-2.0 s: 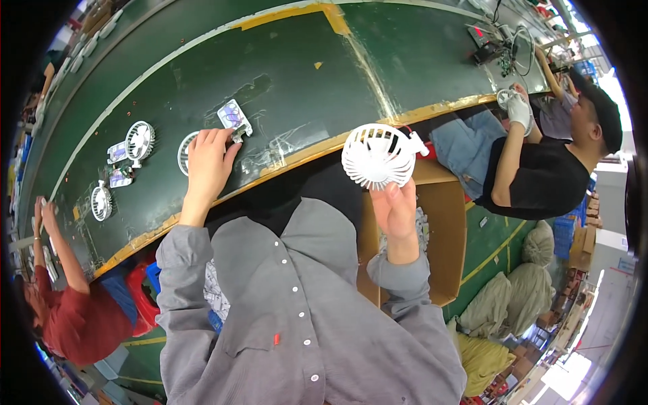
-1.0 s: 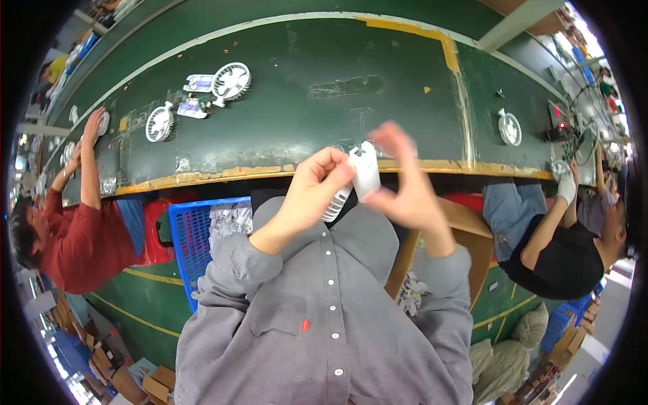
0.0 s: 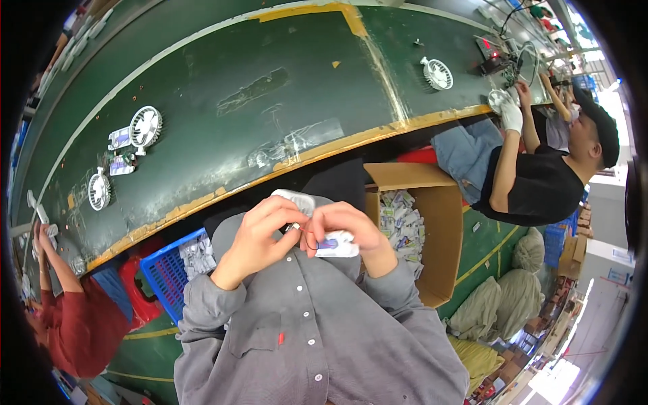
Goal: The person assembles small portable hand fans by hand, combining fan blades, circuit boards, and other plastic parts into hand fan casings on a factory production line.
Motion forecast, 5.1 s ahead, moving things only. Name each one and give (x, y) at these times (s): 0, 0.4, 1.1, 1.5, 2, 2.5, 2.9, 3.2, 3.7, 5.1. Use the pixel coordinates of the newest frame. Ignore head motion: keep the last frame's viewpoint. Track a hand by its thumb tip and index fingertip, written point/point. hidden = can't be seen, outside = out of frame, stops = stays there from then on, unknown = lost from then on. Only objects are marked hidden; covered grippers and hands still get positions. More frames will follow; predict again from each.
white round fan head: (294, 202) (293, 217) (208, 195) (268, 245) (354, 140) (401, 141) (391, 93) (409, 80) stops
white round fan head: (145, 128) (145, 128) (145, 128) (145, 128) (146, 125) (181, 111) (162, 76) (239, 90) (255, 153) (316, 191)
white fan handle casing with purple battery: (122, 165) (122, 165) (122, 165) (122, 165) (122, 165) (139, 164) (232, 139) (287, 192) (317, 214) hidden
left hand: (295, 230)/(305, 217) (295, 243)/(300, 238) (248, 220)/(241, 215) (253, 172)/(239, 157) (162, 130)/(131, 116) (189, 126)/(176, 115) (132, 101)/(168, 71) (183, 118)/(242, 78) (241, 173)/(254, 161) (280, 153)/(281, 121)
right hand: (331, 225)/(318, 238) (301, 244)/(303, 250) (400, 241)/(414, 222) (291, 255)/(284, 193) (382, 149)/(363, 135) (431, 145)/(408, 116) (382, 100)/(389, 104) (306, 161)/(294, 131) (331, 182)/(325, 185) (309, 212)/(316, 178)

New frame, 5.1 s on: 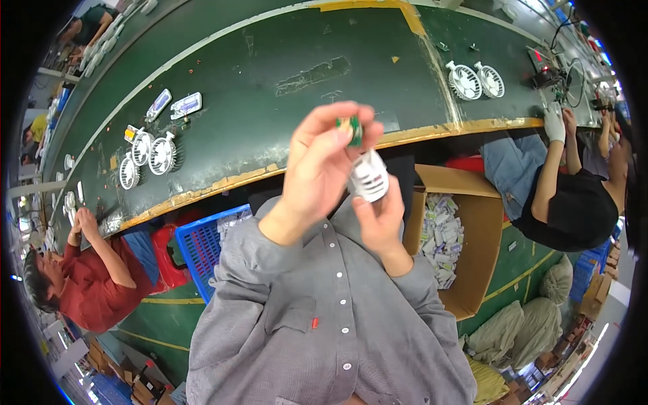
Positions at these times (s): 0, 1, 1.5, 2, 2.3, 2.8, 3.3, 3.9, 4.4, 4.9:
white round fan head: (369, 175) (430, 88) (443, 80) stops
white round fan head: (162, 155) (241, 137) (276, 147) (328, 162) (369, 176) (309, 187) (244, 171) (357, 200) (416, 140) (420, 147)
white fan handle casing with purple battery: (186, 105) (270, 101) (309, 181) (318, 201) (334, 230) (359, 243) hidden hidden hidden hidden
white round fan head: (143, 148) (143, 148) (143, 148) (143, 148) (143, 148) (143, 148) (143, 148) (143, 148) (143, 148) (232, 134)
white fan handle casing with purple battery: (159, 104) (159, 104) (159, 104) (159, 104) (159, 104) (159, 104) (159, 104) (159, 104) (159, 104) (190, 120)
left hand: (339, 132)/(342, 102) (280, 141)/(278, 128) (302, 143)/(308, 135) (313, 150)/(317, 133) (339, 189)/(358, 172) (362, 208)/(365, 200) (267, 153)/(267, 143) (315, 230)/(329, 222) (167, 153)/(147, 150) (254, 140)/(248, 127)
right hand: (357, 197)/(368, 165) (427, 101)/(429, 85) (322, 175)/(319, 159) (331, 188)/(334, 184) (356, 186)/(344, 193) (373, 200)/(375, 217) (441, 240)/(446, 237) (386, 171)/(356, 160) (443, 146)/(433, 119) (449, 156)/(440, 125)

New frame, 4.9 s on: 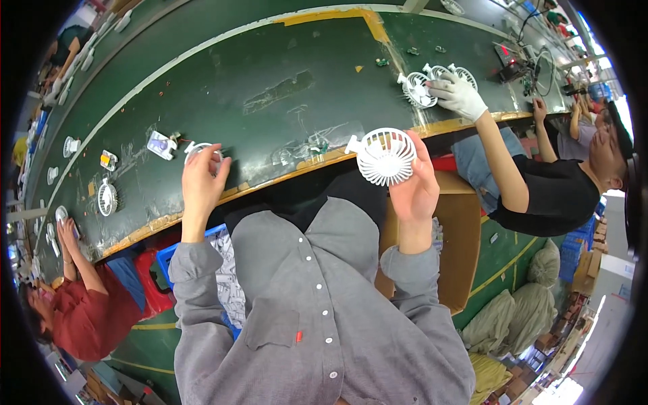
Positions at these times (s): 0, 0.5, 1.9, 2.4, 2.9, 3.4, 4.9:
white round fan head: (386, 156) (423, 172) (465, 93) (472, 94) (472, 96) (475, 97) (488, 98)
white round fan head: (202, 157) (247, 132) (267, 116) (241, 133) (222, 137) (239, 126) (357, 190)
white fan handle casing with purple battery: (162, 145) (201, 133) (246, 98) (244, 99) (243, 99) (243, 99) (337, 251)
left hand: (225, 160)/(218, 148) (257, 148)/(260, 135) (261, 143)/(244, 131) (242, 152)/(218, 130) (229, 152)/(214, 129) (245, 137)/(237, 126) (326, 225)/(342, 214)
right hand: (417, 161)/(407, 131) (448, 163)/(435, 143) (461, 90)/(474, 91) (472, 92)/(483, 93) (473, 98)/(483, 95) (471, 97)/(483, 95) (331, 228)/(328, 240)

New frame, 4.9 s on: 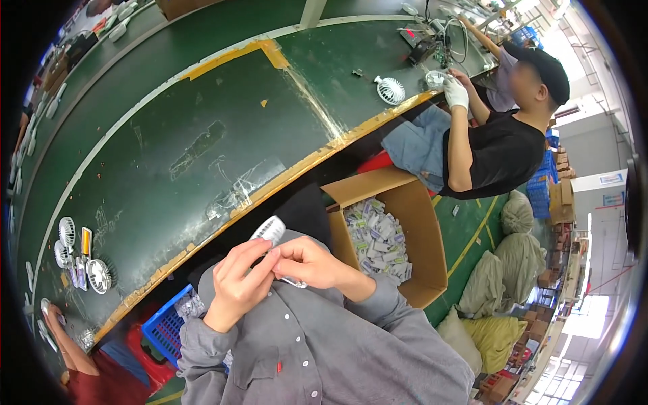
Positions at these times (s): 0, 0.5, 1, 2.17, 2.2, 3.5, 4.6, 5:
white round fan head: (268, 232) (286, 249) (277, 258) (238, 265) (237, 263) (331, 162) (331, 105) (331, 105)
white fan handle casing with purple battery: (294, 280) (295, 294) (306, 299) hidden hidden hidden hidden hidden
white round fan head: (98, 275) (98, 275) (98, 275) (98, 275) (98, 275) (137, 244) (242, 247) (256, 259)
white fan handle casing: (86, 242) (86, 242) (86, 242) (86, 242) (86, 242) (117, 237) (286, 236) (302, 249)
yellow battery: (86, 242) (86, 242) (86, 242) (86, 242) (86, 242) (115, 240) hidden hidden
left hand: (268, 263)/(276, 250) (273, 273)/(278, 264) (285, 280)/(294, 269) (181, 237)/(178, 214) (180, 231)/(178, 208) (149, 241)/(128, 226) (258, 273)/(252, 214) (259, 279)/(258, 229)
right hand: (273, 264)/(275, 275) (282, 276)/(283, 287) (299, 281)/(297, 295) (259, 266)/(250, 264) (261, 268)/(250, 262) (354, 176)/(347, 174) (280, 256)/(263, 234) (306, 216)/(282, 247)

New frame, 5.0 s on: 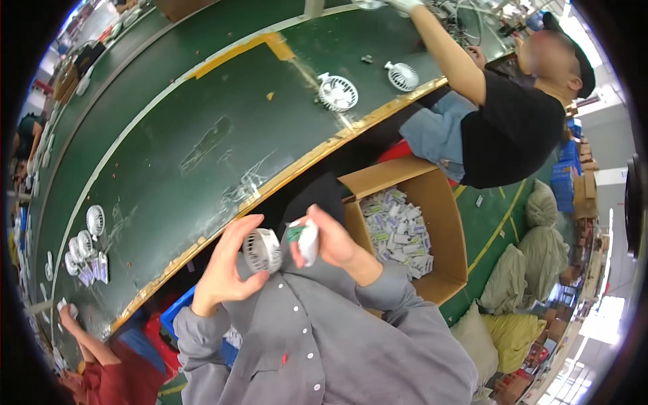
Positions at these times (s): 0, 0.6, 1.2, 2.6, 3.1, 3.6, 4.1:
white round fan head: (261, 251) (285, 273) hidden hidden hidden (207, 285) (256, 249)
white fan handle casing: (308, 242) (320, 260) (412, 109) hidden hidden hidden hidden
yellow battery: hidden hidden (285, 230) hidden (401, 260) hidden hidden
left hand: (264, 271)/(262, 221) (285, 256)/(289, 246) (262, 243)/(261, 234) (295, 290)/(294, 286) (258, 297)/(261, 291) (244, 283)/(247, 265) (203, 219)/(201, 195)
right hand: (312, 208)/(287, 239) (303, 242)/(302, 263) (420, 89)/(404, 98) (308, 287)/(308, 286) (405, 237)/(404, 245) (292, 275)/(286, 227) (296, 245)/(281, 227)

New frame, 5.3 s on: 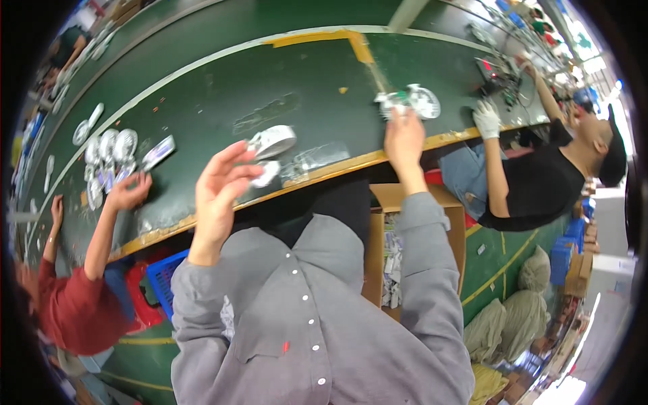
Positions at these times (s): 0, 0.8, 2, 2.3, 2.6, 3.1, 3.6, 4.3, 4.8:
white round fan head: (271, 142) hidden (306, 246) (335, 215) (396, 204) (417, 110) (422, 90) stops
white fan handle casing with purple battery: (265, 174) (321, 254) hidden hidden hidden hidden hidden hidden hidden
white fan handle casing with purple battery: (158, 152) (158, 152) (158, 152) (158, 152) (158, 152) (262, 160) (311, 216) hidden hidden
white round fan head with wired handle: hidden hidden hidden hidden hidden (163, 161) (163, 161) (239, 149) (288, 175)
left hand: (245, 183)/(244, 146) (310, 232)/(322, 218) (258, 239)/(258, 227) (257, 216)/(256, 195) (175, 148)/(161, 128) (267, 171)/(260, 154) (298, 225)/(280, 180) (254, 182)/(217, 156) (313, 211)/(284, 176)
right hand: (388, 124)/(395, 108) (314, 229)/(310, 232) (349, 236)/(313, 248) (376, 217)/(352, 207) (429, 208)/(412, 187) (415, 125)/(419, 122) (329, 217)/(321, 209) (351, 224)/(356, 204) (309, 233)/(298, 221)

